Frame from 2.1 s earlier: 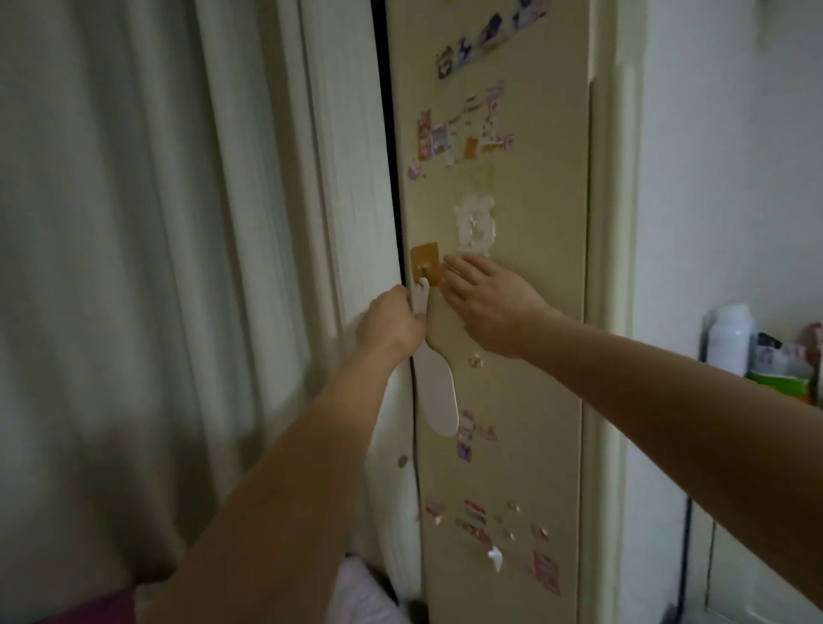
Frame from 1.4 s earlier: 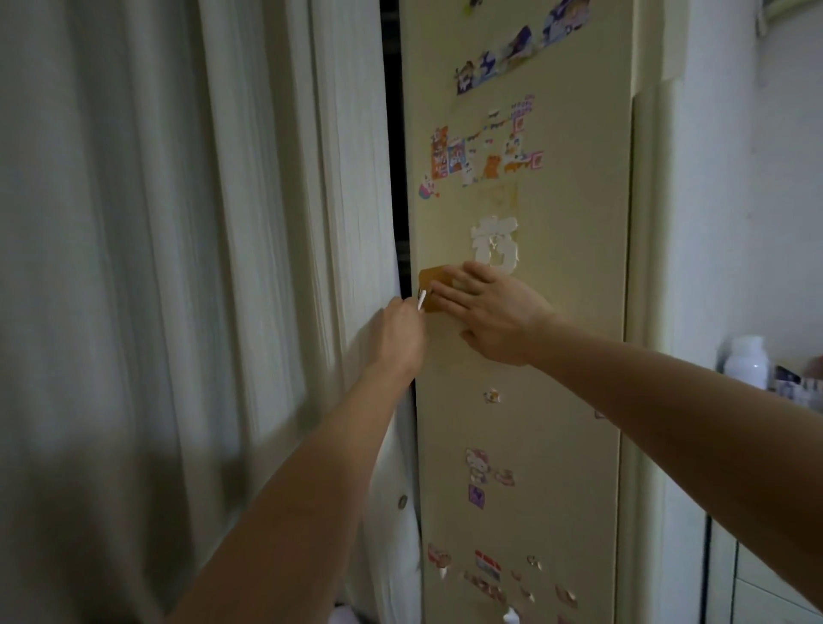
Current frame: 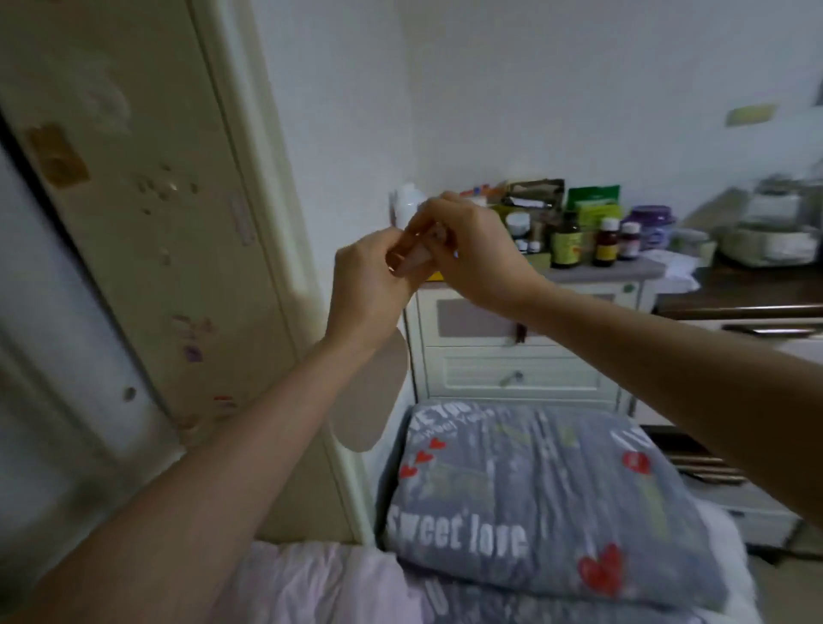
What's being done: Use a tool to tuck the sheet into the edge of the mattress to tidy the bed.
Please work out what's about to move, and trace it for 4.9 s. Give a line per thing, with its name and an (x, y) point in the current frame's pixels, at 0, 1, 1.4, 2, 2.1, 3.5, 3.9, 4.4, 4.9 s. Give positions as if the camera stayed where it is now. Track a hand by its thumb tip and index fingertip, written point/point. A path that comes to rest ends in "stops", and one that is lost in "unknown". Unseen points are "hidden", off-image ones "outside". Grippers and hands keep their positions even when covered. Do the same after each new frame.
white plastic sheet-tucking paddle: (377, 377) hidden hidden hidden hidden outside hidden hidden hidden

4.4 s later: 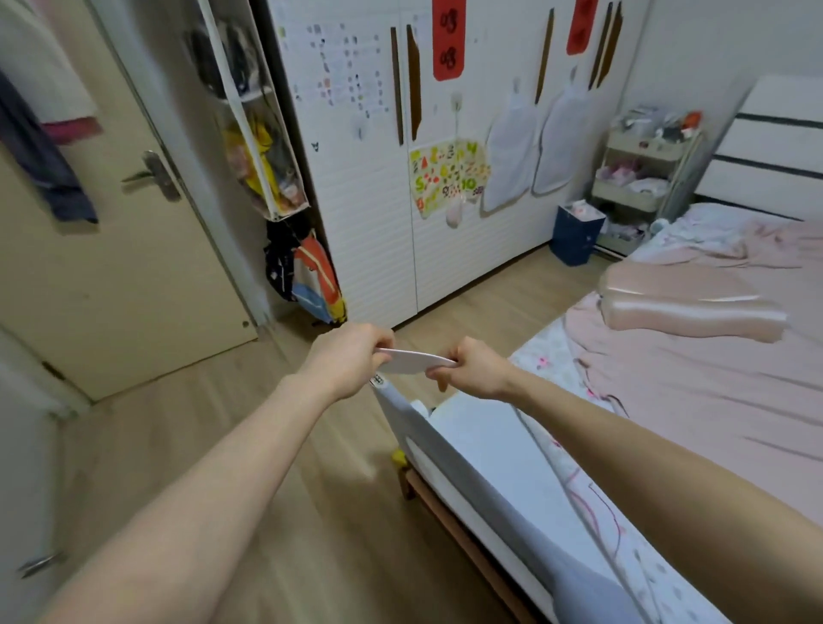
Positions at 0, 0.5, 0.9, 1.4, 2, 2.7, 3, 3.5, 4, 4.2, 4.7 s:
white plastic sheet-tucking paddle: (409, 362) (406, 276) (528, 310) (590, 393) (567, 439) (497, 433) (476, 444) hidden hidden hidden (543, 400)
white floral mattress pad: (572, 380) (572, 380) (572, 380) (572, 380) (560, 400) (538, 393) (530, 401) (525, 404) (525, 408) (527, 408) (574, 485)
left hand: (393, 349)/(392, 356) (398, 261)/(400, 266) (501, 274)/(518, 273) (546, 357)/(552, 359) (572, 409)/(581, 420) (469, 403)/(486, 416) (424, 408)/(441, 436) (447, 417)/(451, 436) (439, 419)/(436, 434) (443, 416)/(437, 434) (546, 374)/(557, 386)
right hand: (430, 373)/(441, 389) (418, 285)/(427, 301) (529, 332)/(517, 343) (564, 397)/(551, 398) (548, 431)/(545, 426) (495, 423)/(492, 442) (455, 443)/(469, 453) (423, 424)/(428, 439) (431, 431)/(428, 422) (425, 426)/(425, 417) (511, 397)/(544, 401)

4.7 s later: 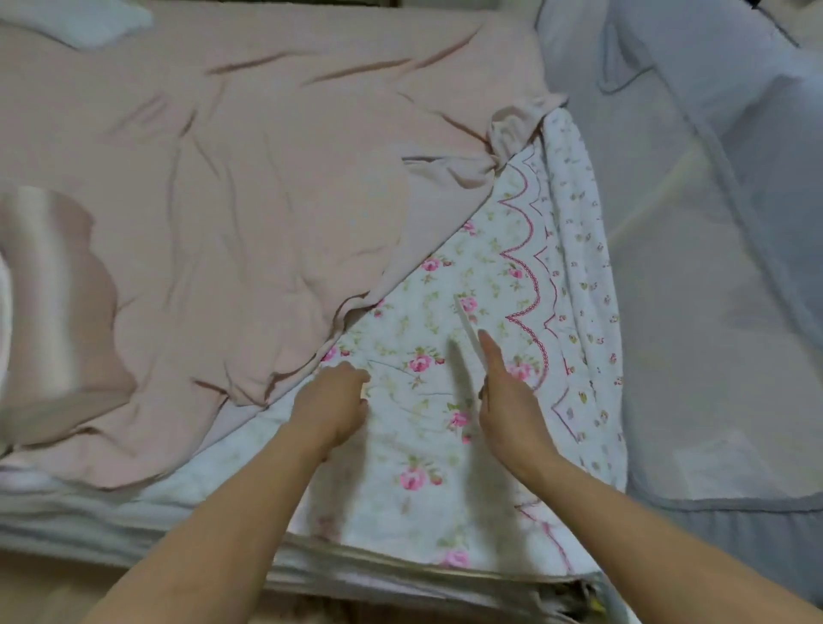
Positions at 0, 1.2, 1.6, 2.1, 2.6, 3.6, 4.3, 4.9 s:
white plastic sheet-tucking paddle: (472, 337) (338, 304) (573, 438) (556, 440) (500, 423) (608, 472) (604, 480) outside
pink bed sheet: (244, 193) (204, 187) (261, 226) (333, 284) (329, 283) (374, 257) (356, 291) (211, 117)
left hand: (367, 395)/(371, 373) (316, 375)/(313, 378) (417, 469)/(418, 456) (504, 548)/(503, 482) (466, 478)/(475, 478) (537, 521)/(548, 497) (509, 607)/(502, 570) outside
right hand: (495, 398)/(475, 332) (379, 342)/(359, 342) (563, 481)/(542, 456) (564, 511)/(555, 509) (565, 484)/(550, 489) (675, 564)/(633, 520) (637, 553)/(621, 538) (15, 328)/(19, 370)

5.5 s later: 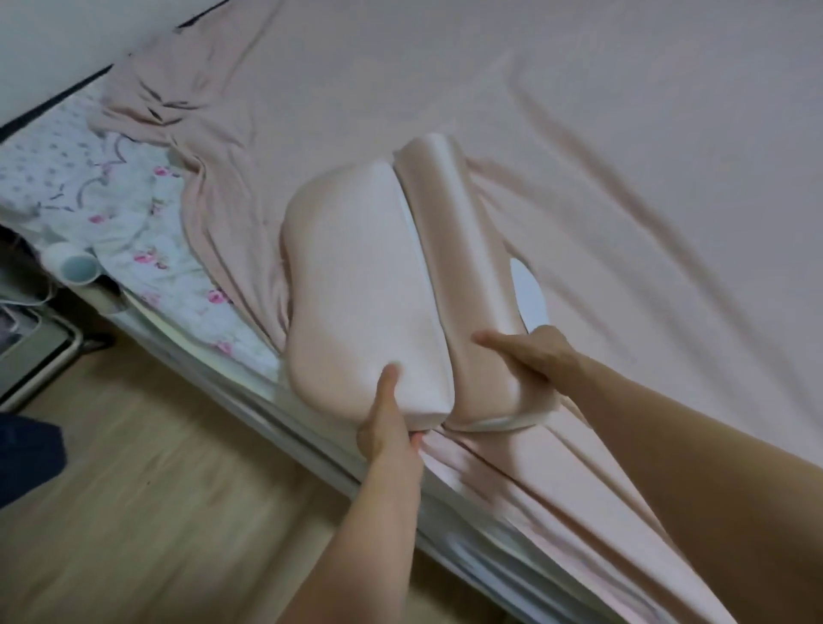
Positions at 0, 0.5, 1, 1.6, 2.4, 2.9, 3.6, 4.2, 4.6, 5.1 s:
white plastic sheet-tucking paddle: (530, 299) (733, 190) outside (575, 186) (237, 220) (196, 274) (202, 226) (87, 93) (56, 146) (20, 115)
pink bed sheet: (579, 142) (579, 142) (579, 142) (579, 142) (336, 140) (356, 181) (369, 159) (240, 54) stops
white floral mattress pad: (116, 225) (116, 225) (116, 225) (116, 225) (116, 225) (116, 225) (116, 225) (116, 225) outside outside
pink satin contoured pillow: (411, 289) (545, 232) outside outside hidden hidden hidden hidden hidden hidden
left hand: (403, 362)/(393, 387) (620, 283)/(610, 281) outside (497, 247)/(495, 240) (198, 250)/(212, 250) (165, 270)/(162, 288) (143, 271)/(129, 277) (17, 157)/(24, 162) outside outside
right hand: (473, 333)/(508, 352) (673, 244)/(678, 253) outside (580, 230)/(572, 236) (214, 267)/(225, 270) (179, 327)/(189, 315) (215, 277)/(202, 278) (96, 128)/(87, 133) (47, 141)/(54, 155) (7, 138)/(27, 134)

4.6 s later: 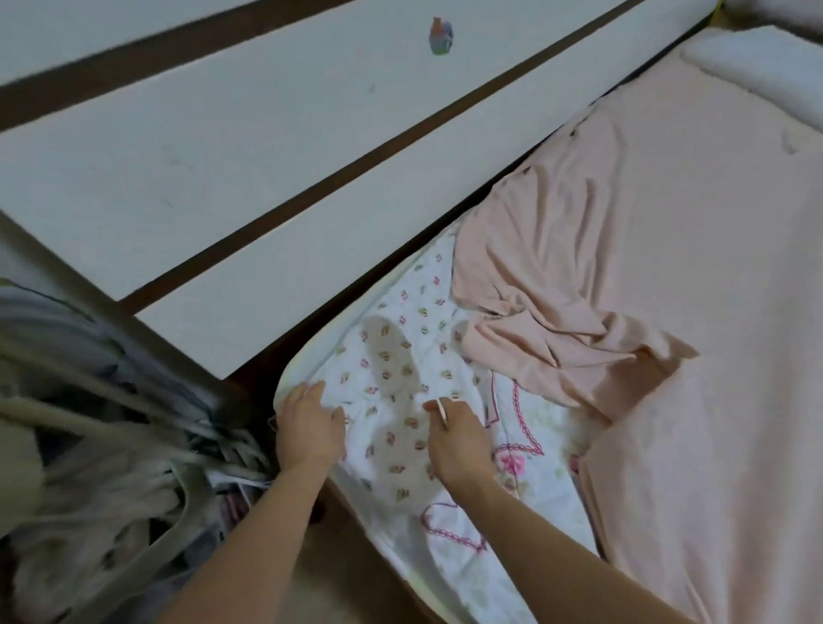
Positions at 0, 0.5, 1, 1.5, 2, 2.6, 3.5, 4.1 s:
white plastic sheet-tucking paddle: (440, 405) (374, 323) (426, 252) (517, 324) (474, 292) (402, 267) (362, 328) (481, 275)
pink bed sheet: (707, 283) (707, 283) (707, 283) (770, 283) (711, 279) (627, 273) (582, 312) (746, 288)
white floral mattress pad: (399, 412) (400, 366) (300, 410) stops
left hand: (338, 404)/(316, 380) (305, 329)/(295, 335) (377, 342)/(377, 326) (527, 331)/(510, 338) (451, 291)/(441, 309) (373, 267)/(361, 265) (315, 306)/(328, 275) (422, 256)/(439, 235)
right hand: (436, 405)/(427, 411) (362, 364)/(371, 344) (423, 309)/(424, 299) (544, 384)/(572, 340) (445, 325)/(433, 329) (376, 325)/(378, 327) (326, 369)/(335, 372) (468, 335)/(461, 333)

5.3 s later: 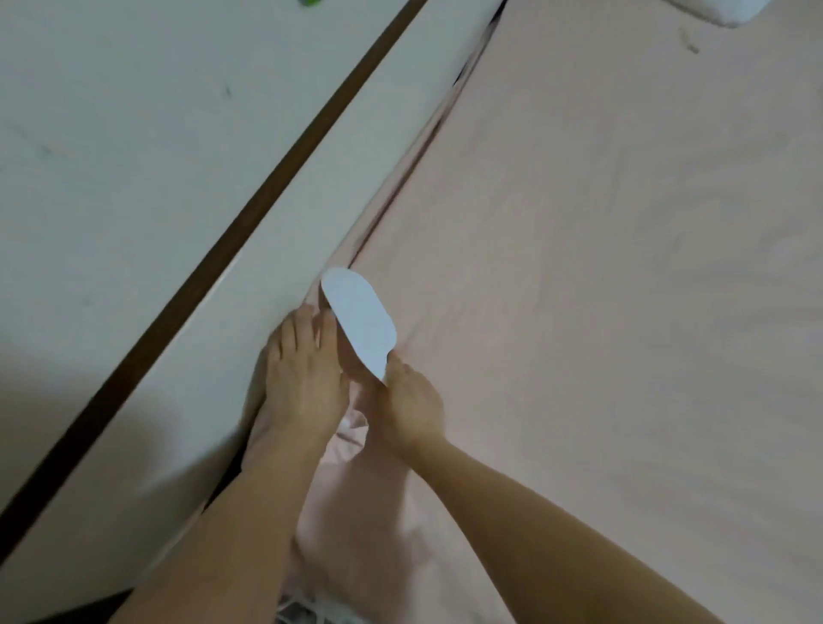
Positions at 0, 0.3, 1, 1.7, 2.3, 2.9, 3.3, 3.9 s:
white plastic sheet-tucking paddle: (363, 324) (343, 358) (359, 344) (436, 206) (453, 199) (441, 212) (458, 194) (448, 159)
pink bed sheet: (604, 283) (507, 355) (591, 269) (601, 163) (599, 152) (600, 179) (595, 154) (579, 122)
left hand: (344, 383)/(320, 322) (279, 422)/(267, 415) (308, 385)/(291, 352) (362, 263)/(351, 255) (370, 237)/(366, 231) (362, 262)/(357, 266) (384, 248)/(388, 253) (400, 152)/(390, 187)
right hand: (392, 379)/(390, 354) (333, 405)/(328, 400) (392, 364)/(372, 371) (454, 233)/(449, 238) (478, 226)/(467, 235) (464, 238)/(457, 247) (431, 229)/(434, 234) (444, 169)/(418, 192)

